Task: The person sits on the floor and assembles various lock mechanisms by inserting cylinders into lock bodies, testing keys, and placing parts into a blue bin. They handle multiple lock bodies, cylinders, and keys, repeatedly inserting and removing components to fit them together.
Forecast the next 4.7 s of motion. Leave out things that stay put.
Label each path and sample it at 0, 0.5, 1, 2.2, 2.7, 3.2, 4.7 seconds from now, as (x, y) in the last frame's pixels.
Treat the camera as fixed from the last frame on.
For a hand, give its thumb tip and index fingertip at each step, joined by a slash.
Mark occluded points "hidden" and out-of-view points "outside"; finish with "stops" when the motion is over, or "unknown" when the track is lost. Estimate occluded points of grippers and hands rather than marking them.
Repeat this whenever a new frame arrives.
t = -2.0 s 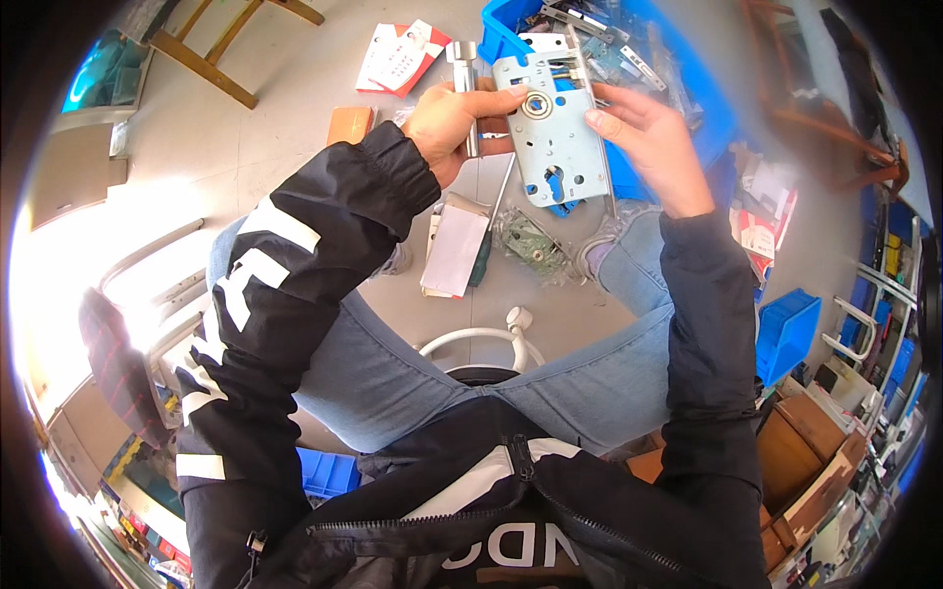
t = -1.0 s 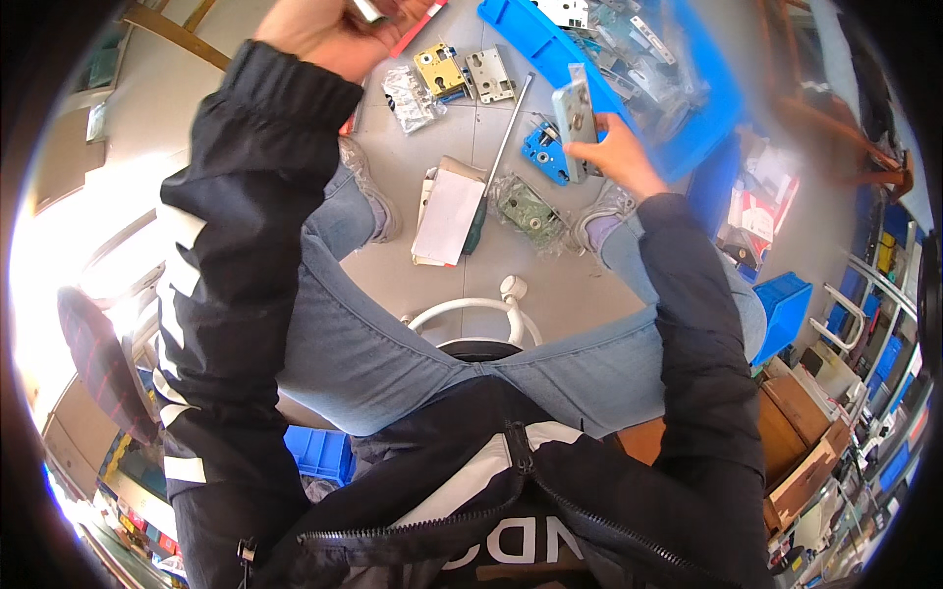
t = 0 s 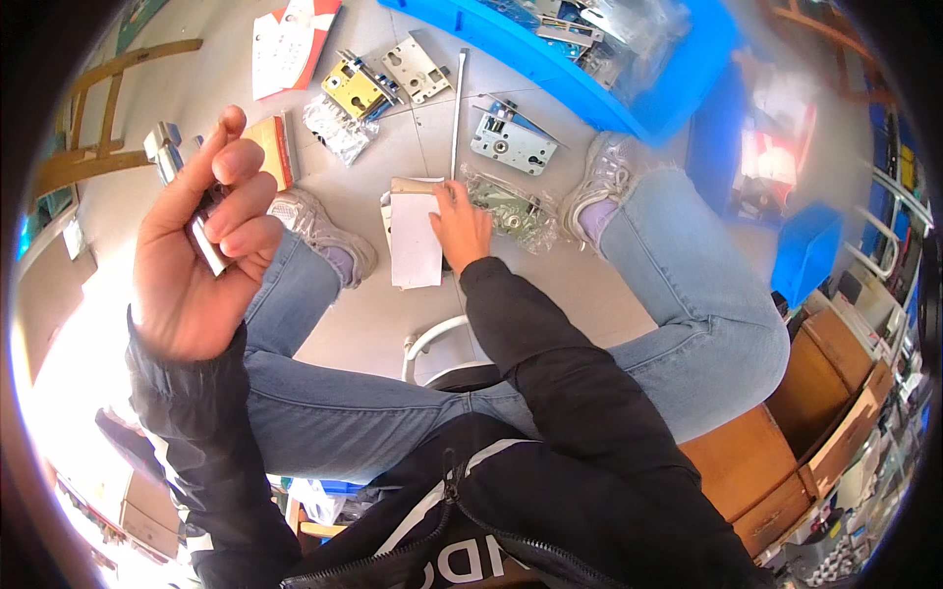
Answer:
silver lock cylinder: (186, 199) (202, 200) (218, 228) (239, 207) (256, 190) (259, 171) (248, 190)
gray-silver lock body: (513, 140) (493, 142) (491, 229) (518, 130) (531, 133) (525, 137) (507, 121)
left hand: (203, 144)/(240, 113) (226, 148)/(258, 121) (248, 172)/(281, 149) (268, 167)/(288, 151) (283, 159)/(302, 148) (290, 156)/(314, 142) (285, 154)/(313, 144)
right hand: (433, 217)/(438, 188) (518, 157)/(518, 120) (507, 236)/(512, 196) (517, 155)/(514, 123) (515, 159)/(510, 125) (514, 165)/(509, 129) (516, 156)/(540, 115)

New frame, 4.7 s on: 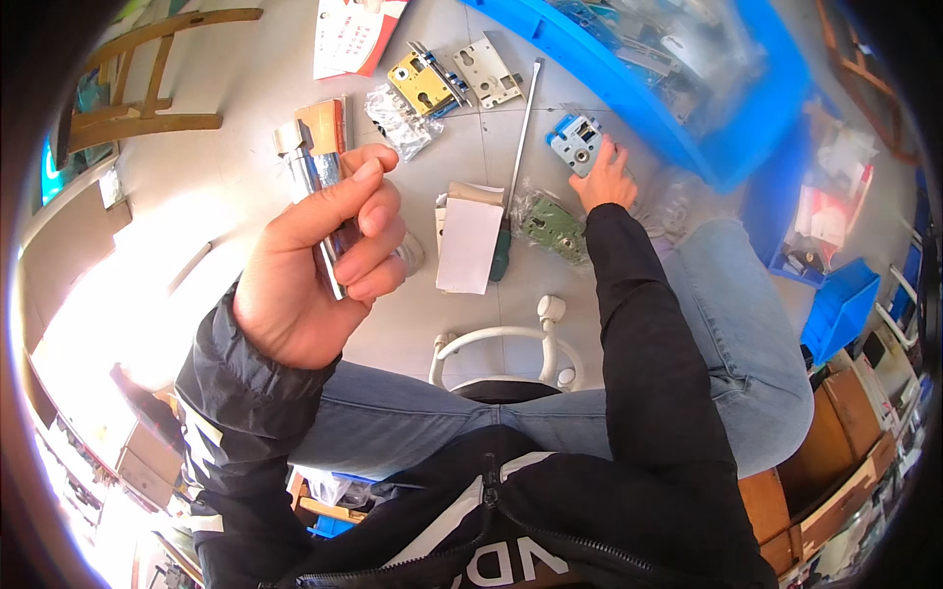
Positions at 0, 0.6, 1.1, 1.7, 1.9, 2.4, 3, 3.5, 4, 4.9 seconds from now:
silver lock cylinder: (311, 199) (299, 210) (202, 206) (200, 211) (201, 205) (194, 201) (232, 199) (192, 189) (141, 213) (215, 190)
gray-silver lock body: (579, 144) (588, 140) (635, 157) (581, 142) (580, 141) (559, 121) (622, 185) (618, 171) stops
blue lock body: (558, 133) (558, 133) (558, 133) (558, 133) (558, 133) (558, 133) (558, 133) (548, 110) (571, 122) (571, 122)
beige lock body: (488, 71) (488, 71) (488, 71) (488, 71) (488, 71) (488, 71) (488, 71) (488, 71) (482, 52) (554, 112)
left hand: (357, 166)/(389, 157) (345, 169)/(376, 154) (171, 112)/(178, 128) (214, 144)/(245, 126) (222, 138)/(252, 125) (210, 143)/(235, 126) (257, 129)/(299, 111) (220, 157)/(248, 137) (156, 221)/(170, 211) (254, 167)/(273, 154)
right hand: (578, 176)/(607, 138) (581, 168)/(618, 136) (609, 178)/(653, 163) (583, 171)/(610, 136) (577, 173)/(609, 128) (565, 157)/(588, 108) (603, 211)/(648, 193) (548, 117)/(574, 97) (469, 75)/(506, 52) (510, 129)/(524, 97)

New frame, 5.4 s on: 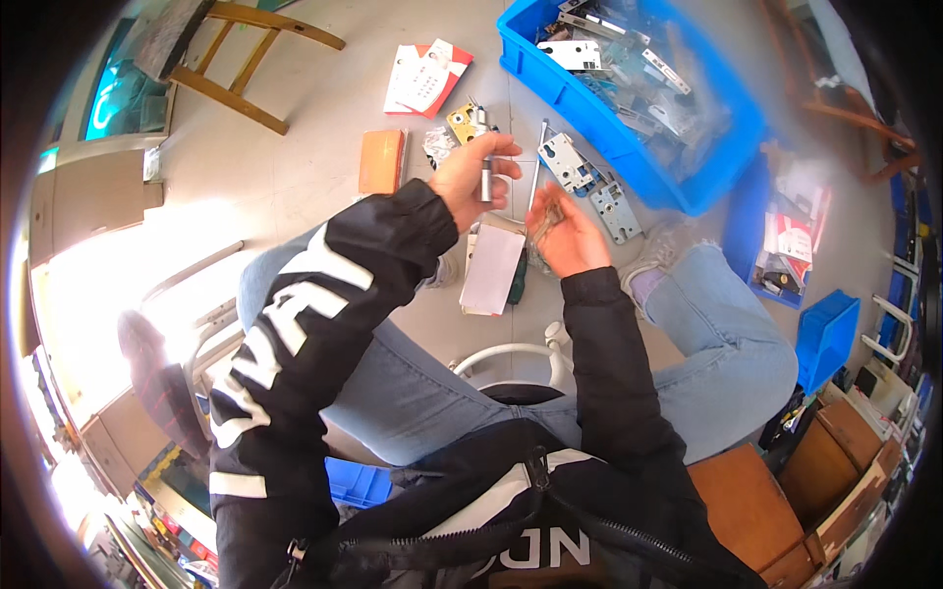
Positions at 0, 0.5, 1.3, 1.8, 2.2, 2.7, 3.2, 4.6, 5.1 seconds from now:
silver lock cylinder: (485, 165) (522, 112) (523, 94) (515, 68) (263, 124) (341, 222) hidden (319, 211) (319, 211)
small metal key: (548, 218) (660, 183) (585, 171) (527, 141) hidden hidden hidden (336, 219) (336, 219)
strike plate in clear plastic bag: hidden hidden hidden hidden hidden hidden hidden (698, 110) (624, 136)
left hand: (505, 137)/(518, 155) (502, 68)/(542, 102) (485, 54)/(529, 82) (506, 48)/(519, 69) (265, 139)/(271, 134) (340, 234)/(341, 228) (293, 190)/(300, 182) (478, 109)/(491, 120) (614, 109)/(619, 111)
right hand: (567, 194)/(550, 184) (680, 161)/(662, 154) (589, 177)/(600, 180) (647, 147)/(614, 157) (595, 175)/(587, 172) (576, 198)/(576, 193) (563, 206)/(560, 197) (710, 105)/(701, 116) (661, 182)/(644, 154)

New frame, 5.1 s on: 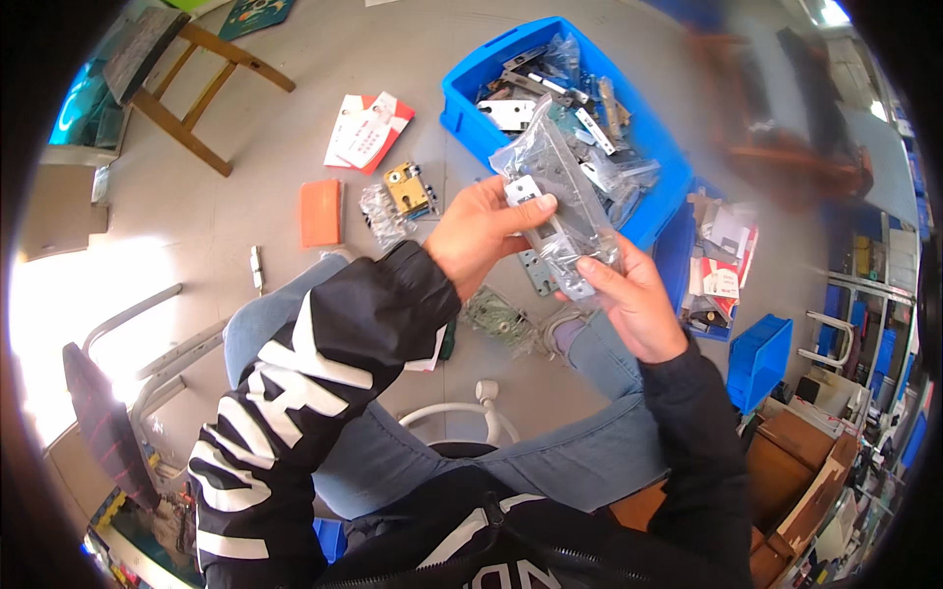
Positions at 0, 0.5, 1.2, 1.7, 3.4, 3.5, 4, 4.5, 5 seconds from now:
strike plate in clear plastic bag: (556, 206) (556, 186) (533, 292) (511, 295) (521, 303) stops
shiny chrome lock body: (507, 115) (507, 115) (507, 115) (507, 115) (589, 200) (598, 237) (599, 210) (566, 240) (543, 163)
left hand: (548, 194)/(553, 191) (448, 125)/(464, 129) (466, 375)/(466, 355) (476, 399)/(479, 388) (536, 169)/(531, 157) (570, 215)/(558, 197) (582, 272)/(559, 193) (520, 182)/(530, 186) (509, 183)/(507, 161)
right hand: (588, 259)/(573, 229) (605, 214)/(581, 210) (545, 290)/(552, 277) (546, 288)/(548, 288) (632, 170)/(563, 171) (624, 199)/(579, 194) (613, 204)/(571, 193) (612, 190)/(530, 206) (644, 164)/(567, 161)

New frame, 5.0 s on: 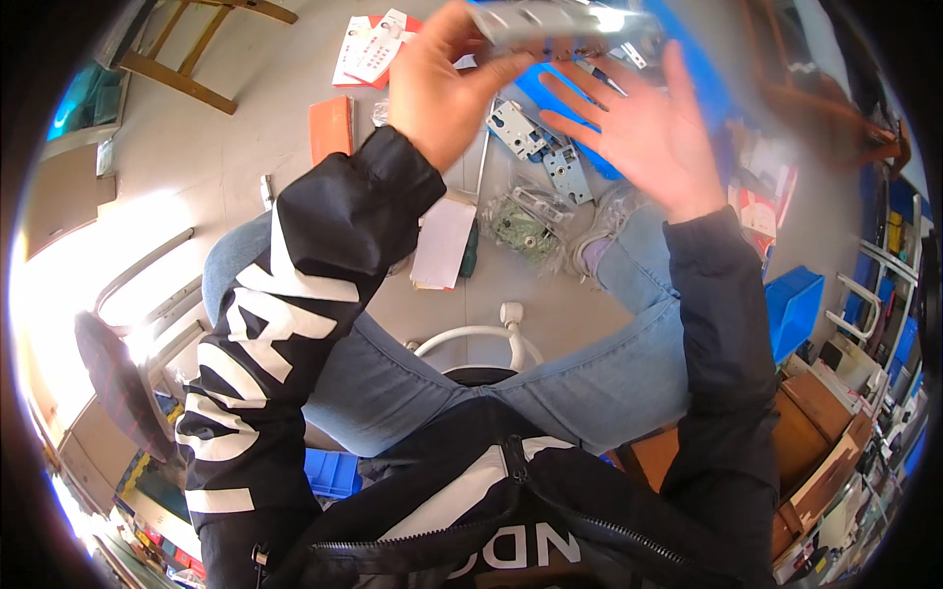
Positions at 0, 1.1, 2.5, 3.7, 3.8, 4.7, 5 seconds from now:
shiny chrome lock body: (560, 29) (616, 102) (556, 92) (508, 128) (510, 127) (547, 181) (572, 174)
left hand: (523, 57)/(519, 34) (578, 151)/(586, 139) (568, 177)/(538, 154) (517, 337)/(515, 306) (516, 337)/(511, 307) (496, 325)/(505, 301) (494, 318)/(509, 293)
right hand: (679, 51)/(591, 44) (701, 52)/(585, 35) (545, 130)/(553, 109) (518, 156)/(531, 124) (523, 153)/(532, 121) (541, 206)/(569, 185) (565, 203)/(594, 188)

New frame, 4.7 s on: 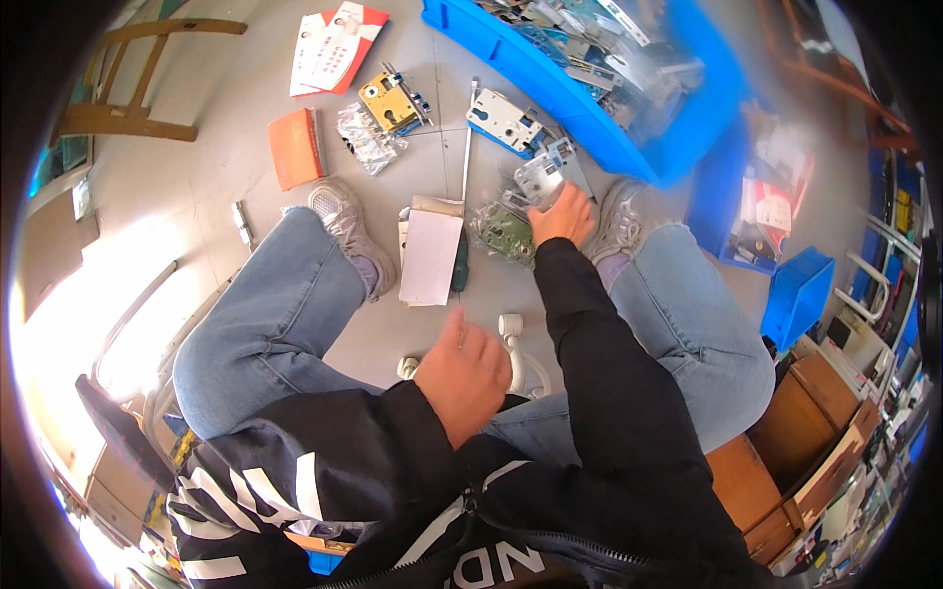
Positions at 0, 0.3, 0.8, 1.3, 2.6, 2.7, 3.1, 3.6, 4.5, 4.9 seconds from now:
beige lock body: (502, 118) (502, 118) (502, 118) (502, 118) (495, 122) (493, 136) (466, 148) (509, 150) (475, 237) (497, 123)
shiny chrome lock body: (541, 180) (568, 168) (555, 162) (572, 177) (584, 183) stops
left hand: (487, 378)/(496, 350) (484, 370)/(500, 339) (481, 381)/(503, 336) (478, 387)/(505, 337) (474, 364)/(495, 326) (476, 366)/(495, 326) (447, 266)/(429, 235) (466, 185)/(488, 150) (462, 233)/(460, 230) (507, 292)/(501, 253)
right hand: (536, 207)/(567, 183) (563, 201)/(594, 182) (544, 186)/(579, 166) (571, 198)/(595, 172) (507, 151)/(520, 116) (499, 163)/(516, 129) (438, 180)/(477, 158) (631, 176)/(574, 151) (476, 272)/(508, 212) (499, 148)/(518, 109)

